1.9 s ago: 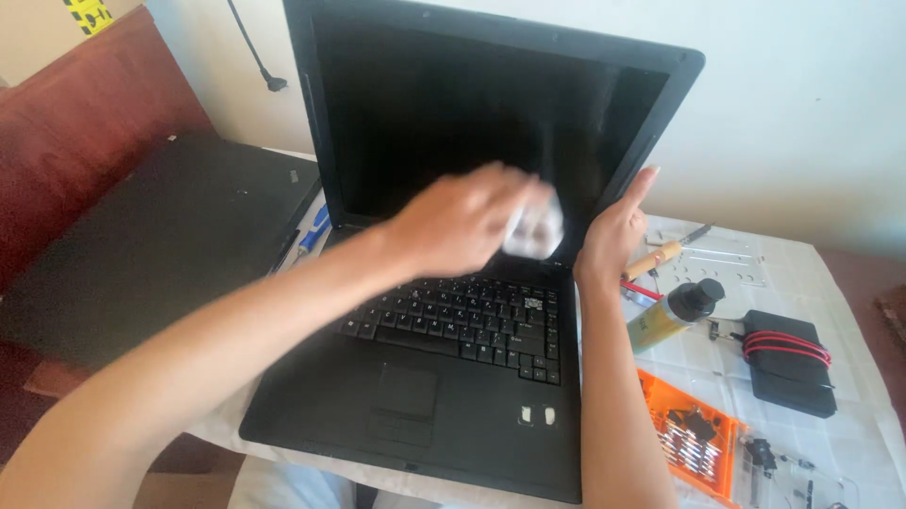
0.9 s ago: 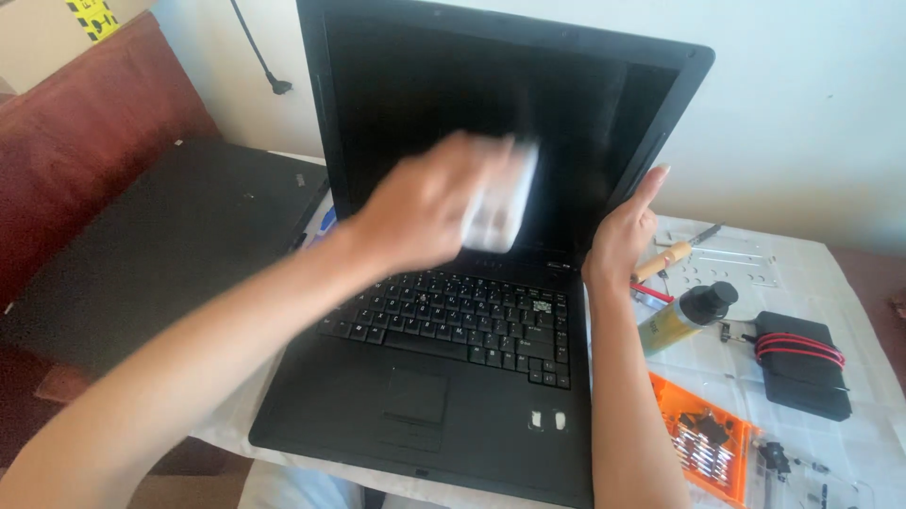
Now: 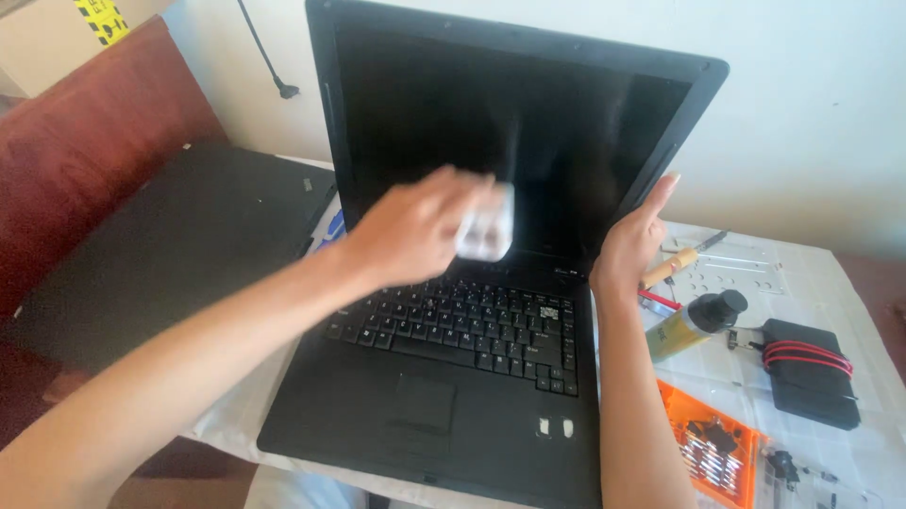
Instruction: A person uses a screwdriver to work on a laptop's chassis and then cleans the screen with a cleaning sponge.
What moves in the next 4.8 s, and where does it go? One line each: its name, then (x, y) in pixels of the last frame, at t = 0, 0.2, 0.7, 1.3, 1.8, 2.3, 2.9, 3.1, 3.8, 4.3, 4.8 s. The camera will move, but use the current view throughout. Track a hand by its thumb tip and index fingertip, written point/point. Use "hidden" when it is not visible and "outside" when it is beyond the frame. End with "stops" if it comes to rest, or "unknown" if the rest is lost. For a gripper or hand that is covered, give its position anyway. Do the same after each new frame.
white and grey cleaning brush: (486, 222) (508, 74) (475, 151) (455, 124) (442, 204) (417, 267) (382, 256) (350, 129) (393, 118) (332, 87) (352, 213)
left hand: (469, 214)/(497, 193) (498, 95)/(523, 54) (483, 163)/(486, 125) (450, 134)/(471, 86) (430, 199)/(444, 179) (407, 249)/(426, 243) (377, 241)/(395, 234) (357, 138)/(353, 108) (389, 126)/(386, 95) (341, 113)/(333, 69) (337, 221)/(357, 199)
right hand: (666, 178)/(614, 221) (671, 178)/(617, 216) (671, 178)/(619, 211) (659, 189)/(634, 199) (670, 171)/(645, 201) (664, 208)/(688, 185) (674, 168)/(646, 197) (671, 170)/(642, 198) (669, 165)/(642, 197) (671, 163)/(637, 192) (667, 165)/(629, 198)

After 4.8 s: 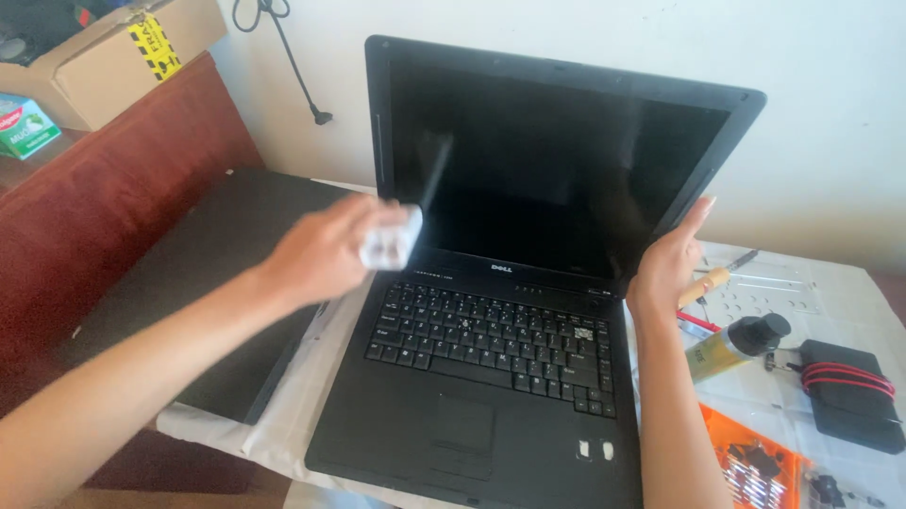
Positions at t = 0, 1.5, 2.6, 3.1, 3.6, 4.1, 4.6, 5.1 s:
white and grey cleaning brush: (392, 238) (398, 261) (586, 276) (418, 238) (409, 235) (660, 253) (405, 146) (709, 173)
left hand: (378, 244)/(398, 224) (377, 257)/(407, 246) (599, 287)/(604, 251) (442, 236)/(416, 215) (437, 223)/(407, 203) (666, 262)/(669, 223) (438, 131)/(404, 113) (689, 187)/(720, 131)
right hand: (703, 192)/(661, 221) (703, 201)/(646, 225) (704, 191)/(656, 220) (696, 202)/(646, 215) (700, 199)/(649, 217) (692, 211)/(636, 231) (713, 203)/(680, 247) (714, 205)/(663, 231)

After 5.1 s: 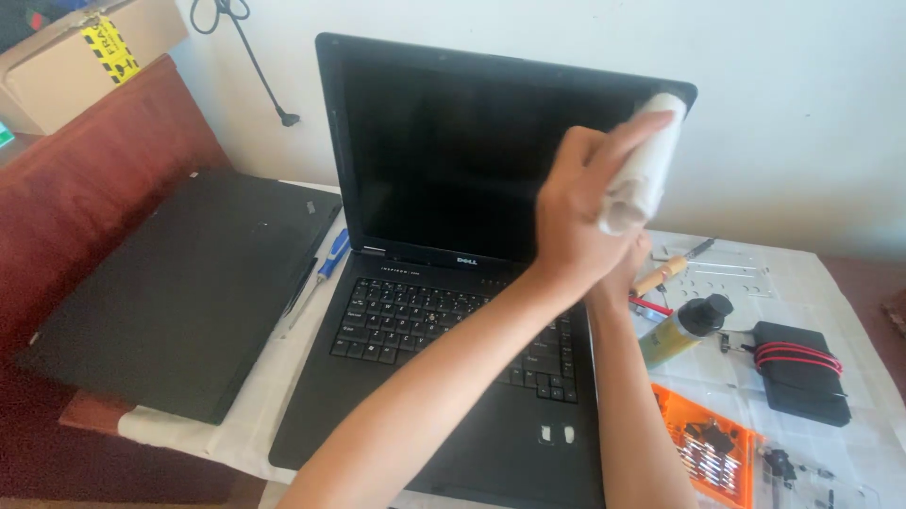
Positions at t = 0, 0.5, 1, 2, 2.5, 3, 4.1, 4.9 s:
white and grey cleaning brush: (643, 161) (304, 96) (302, 122) (310, 80) (657, 164) (620, 261) (491, 70) (327, 223)
left hand: (629, 177)/(646, 120) (337, 87)/(301, 57) (335, 120)/(323, 92) (365, 83)/(343, 44) (628, 146)/(671, 120) (612, 238)/(646, 230) (528, 81)/(497, 30) (353, 222)/(333, 197)
right hand: (660, 194)/(616, 222) (660, 195)/(626, 230) (658, 194)/(622, 215) (657, 190)/(624, 210) (649, 205)/(626, 229) (644, 210)/(609, 205) (627, 199)/(621, 242) (637, 199)/(603, 224)

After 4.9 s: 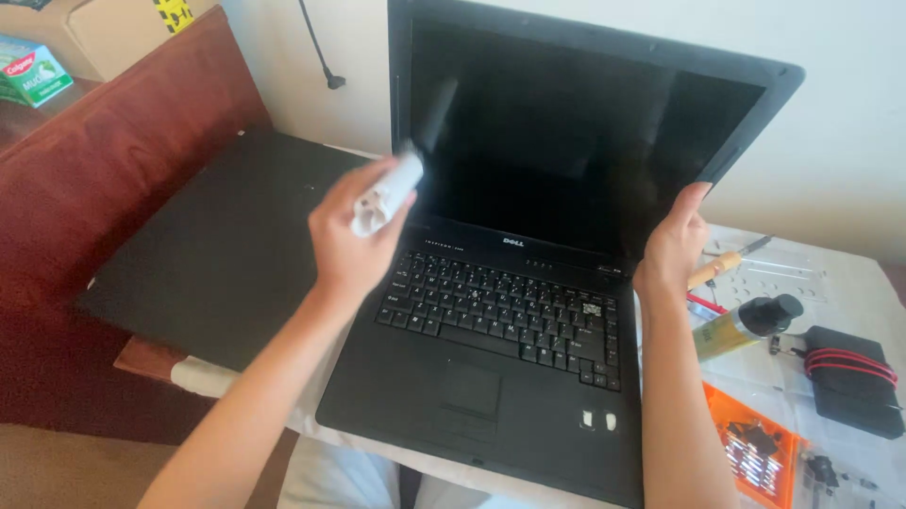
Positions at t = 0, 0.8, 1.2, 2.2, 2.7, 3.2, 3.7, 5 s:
white and grey cleaning brush: (388, 192) (378, 307) (399, 258) (422, 269) (541, 297) (627, 334) (643, 361) (633, 281)
left hand: (412, 193)/(397, 165) (391, 336)/(400, 301) (414, 282)/(404, 258) (459, 289)/(431, 285) (563, 332)/(532, 317) (636, 375)/(606, 351) (627, 396)/(605, 369) (632, 315)/(619, 288)
right hand: (699, 189)/(656, 213) (708, 185)/(677, 219) (705, 184)/(686, 229) (703, 182)/(673, 218) (698, 189)/(664, 213) (700, 183)/(690, 233) (701, 184)/(691, 234) (685, 188)/(643, 211)

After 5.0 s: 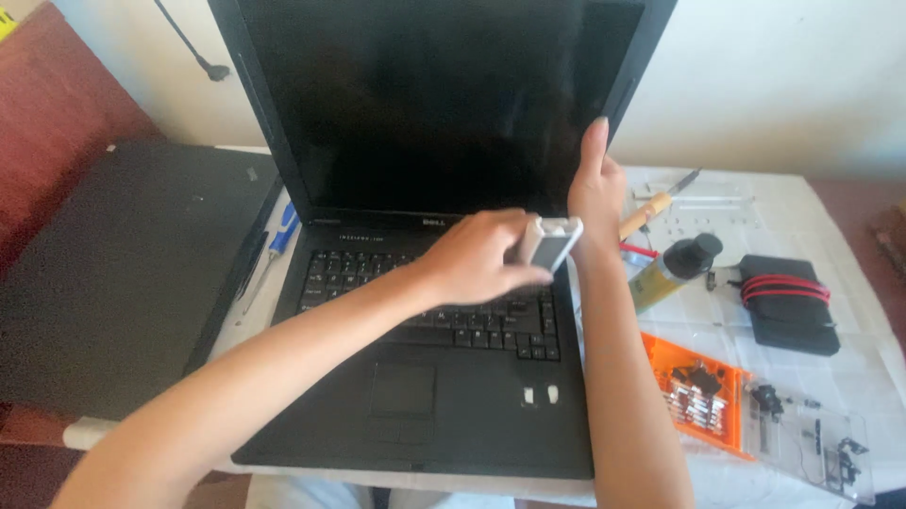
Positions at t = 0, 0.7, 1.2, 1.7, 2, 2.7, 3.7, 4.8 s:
white and grey cleaning brush: (548, 243) (515, 232) (505, 227) (476, 248) (453, 256) (299, 257) (529, 284) (287, 243)
left hand: (551, 279)/(536, 253) (517, 266)/(500, 248) (510, 269)/(485, 255) (488, 283)/(466, 271) (472, 289)/(448, 279) (331, 280)/(302, 267) (530, 310)/(502, 288) (329, 261)/(292, 254)
right hand: (597, 132)/(564, 163) (601, 129)/(567, 160) (603, 134)/(568, 162) (604, 137)/(571, 163) (603, 133)/(570, 162) (600, 129)/(567, 159) (595, 128)/(566, 163) (598, 119)/(604, 176)

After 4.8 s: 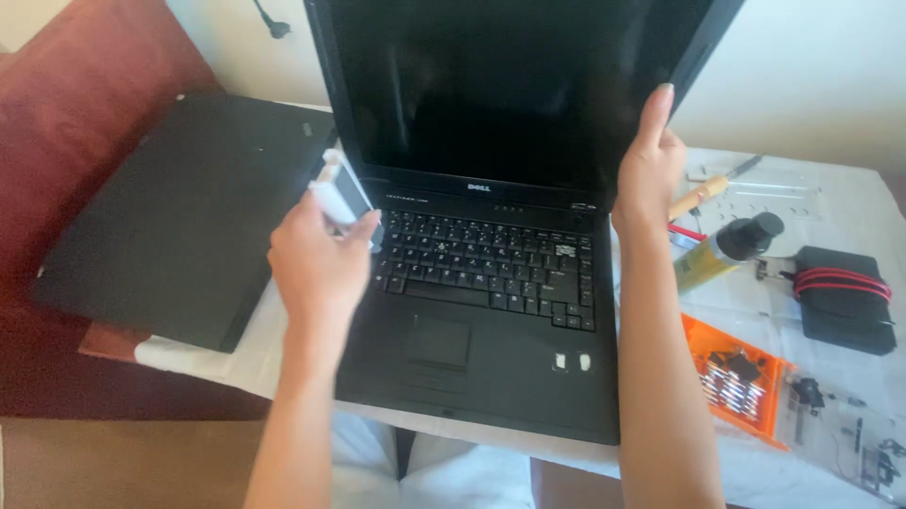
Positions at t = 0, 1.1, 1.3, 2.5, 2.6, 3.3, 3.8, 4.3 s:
white and grey cleaning brush: (347, 197) (579, 193) (430, 174) (427, 192) (486, 191) (345, 191) (270, 349) (267, 351)
left hand: (384, 217)/(350, 208) (576, 233)/(556, 202) (452, 207)/(430, 180) (435, 215)/(432, 180) (483, 221)/(483, 182) (366, 218)/(354, 186) (287, 380)/(296, 355) (287, 376)/(294, 352)
right hand: (667, 92)/(665, 153) (661, 108)/(624, 130) (658, 108)/(621, 132) (658, 103)/(622, 132) (657, 109)/(622, 133) (667, 105)/(628, 134) (668, 91)/(648, 145) (669, 91)/(641, 137)

